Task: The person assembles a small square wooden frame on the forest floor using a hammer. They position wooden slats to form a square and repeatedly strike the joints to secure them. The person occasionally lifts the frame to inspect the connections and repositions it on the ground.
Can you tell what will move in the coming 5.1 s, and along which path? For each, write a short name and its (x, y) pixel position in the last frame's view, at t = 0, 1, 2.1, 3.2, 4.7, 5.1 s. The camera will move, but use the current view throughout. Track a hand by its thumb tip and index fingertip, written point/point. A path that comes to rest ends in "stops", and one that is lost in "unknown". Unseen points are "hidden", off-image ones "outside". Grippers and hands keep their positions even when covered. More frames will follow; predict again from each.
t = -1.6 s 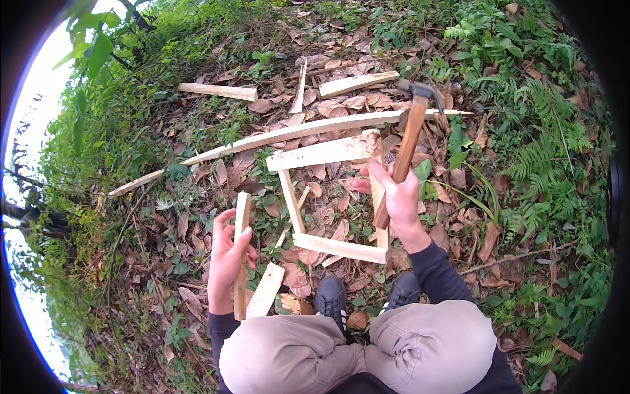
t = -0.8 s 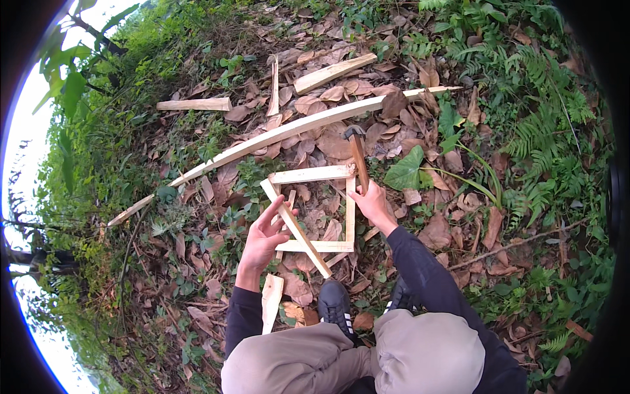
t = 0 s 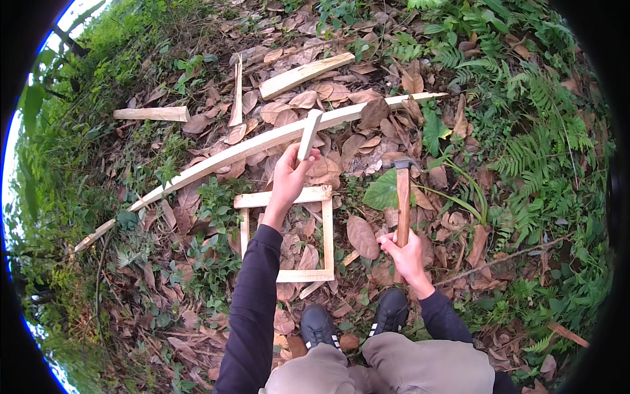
claw hammer with wooden handle: (403, 207) (389, 209) (388, 159) (380, 150) (389, 130) (387, 143)
short wooden slat: (307, 141) (319, 160) (328, 166) (325, 162) (321, 165) (318, 160)
left hand: (312, 154)/(310, 147) (337, 165)/(327, 178) (343, 167)/(334, 179) (343, 156)/(334, 170) (333, 151)/(331, 168) (337, 158)/(325, 171)
right hand: (382, 238)/(394, 241) (383, 240)/(387, 244) (418, 189)/(428, 179) (405, 194)/(413, 181) (415, 185)/(424, 169) (410, 187)/(423, 180)

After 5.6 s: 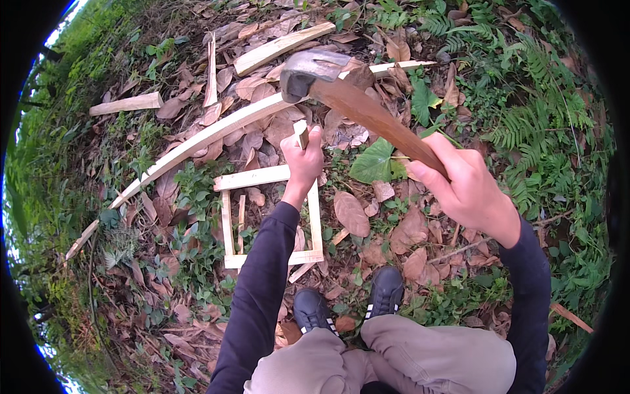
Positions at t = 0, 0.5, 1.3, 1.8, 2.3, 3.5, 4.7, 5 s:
claw hammer with wooden handle: (374, 118) (435, 68) (410, 100) (370, 125) (416, 78) (367, 154) (325, 194) (335, 189)
short wooden slat: (304, 145) (307, 133) (312, 134) (308, 137) (306, 140) (293, 145) (298, 138) (298, 137)
right hand: (416, 167)/(419, 148) (437, 142)/(441, 132) (417, 165)/(425, 150) (412, 162)/(421, 151) (429, 146)/(436, 137) (364, 200)/(373, 194) (311, 228)/(331, 215) (324, 218)/(342, 215)

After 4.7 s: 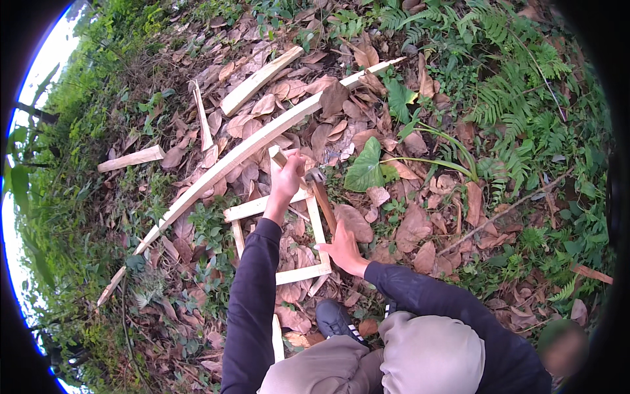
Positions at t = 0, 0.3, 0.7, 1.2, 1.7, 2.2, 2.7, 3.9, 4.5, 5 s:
claw hammer with wooden handle: (327, 210) (334, 204) (343, 138) (320, 126) (335, 50) (332, 126) (325, 142) (327, 117) (340, 137) (322, 134)
short wooden slat: (287, 166) (288, 165) (292, 162) (294, 159) (290, 161) (296, 159) (297, 164) (300, 160) (301, 158) (295, 158)
left hand: (300, 155)/(290, 169) (300, 153)/(292, 167) (303, 153)/(305, 166) (304, 150)/(309, 161) (302, 152)/(305, 164) (307, 151)/(310, 162) (303, 148)/(310, 158) (308, 149)/(315, 160) (310, 149)/(314, 158) (302, 149)/(310, 159)
right hand: (320, 244)/(336, 228) (328, 233)/(345, 226) (369, 173)/(378, 160) (356, 149)/(372, 139) (357, 115)/(366, 109) (369, 152)/(382, 143) (360, 158)/(371, 141) (363, 154)/(377, 144) (367, 167)/(377, 154) (359, 158)/(375, 145)

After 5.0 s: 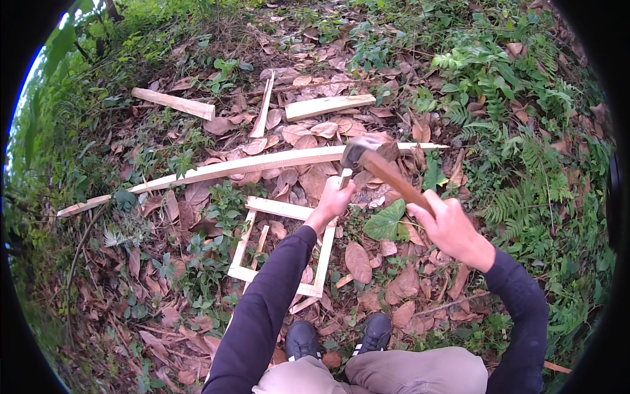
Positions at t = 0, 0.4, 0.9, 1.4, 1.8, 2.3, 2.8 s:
claw hammer with wooden handle: (394, 179) (401, 183) (414, 247) (381, 203) (380, 203) (383, 210) (379, 226)
square wooden frame: (283, 246) (283, 246) (291, 242) (330, 211) (329, 251) (337, 247) (343, 234)
short wooden slat: (342, 187) (343, 187) (310, 188) (259, 207) (262, 214) (268, 229) (278, 238)
left hand: (352, 183)/(353, 193) (355, 186)/(352, 194) (330, 175)/(325, 193) (225, 185)/(240, 218) (245, 189)/(249, 218) (247, 203)/(255, 232) (255, 210)/(267, 237)
right hand: (415, 209)/(426, 204) (414, 220)/(420, 218) (400, 270)/(400, 278) (342, 240)/(353, 214) (352, 245)/(358, 229) (354, 250)/(360, 225) (347, 265)/(352, 251)

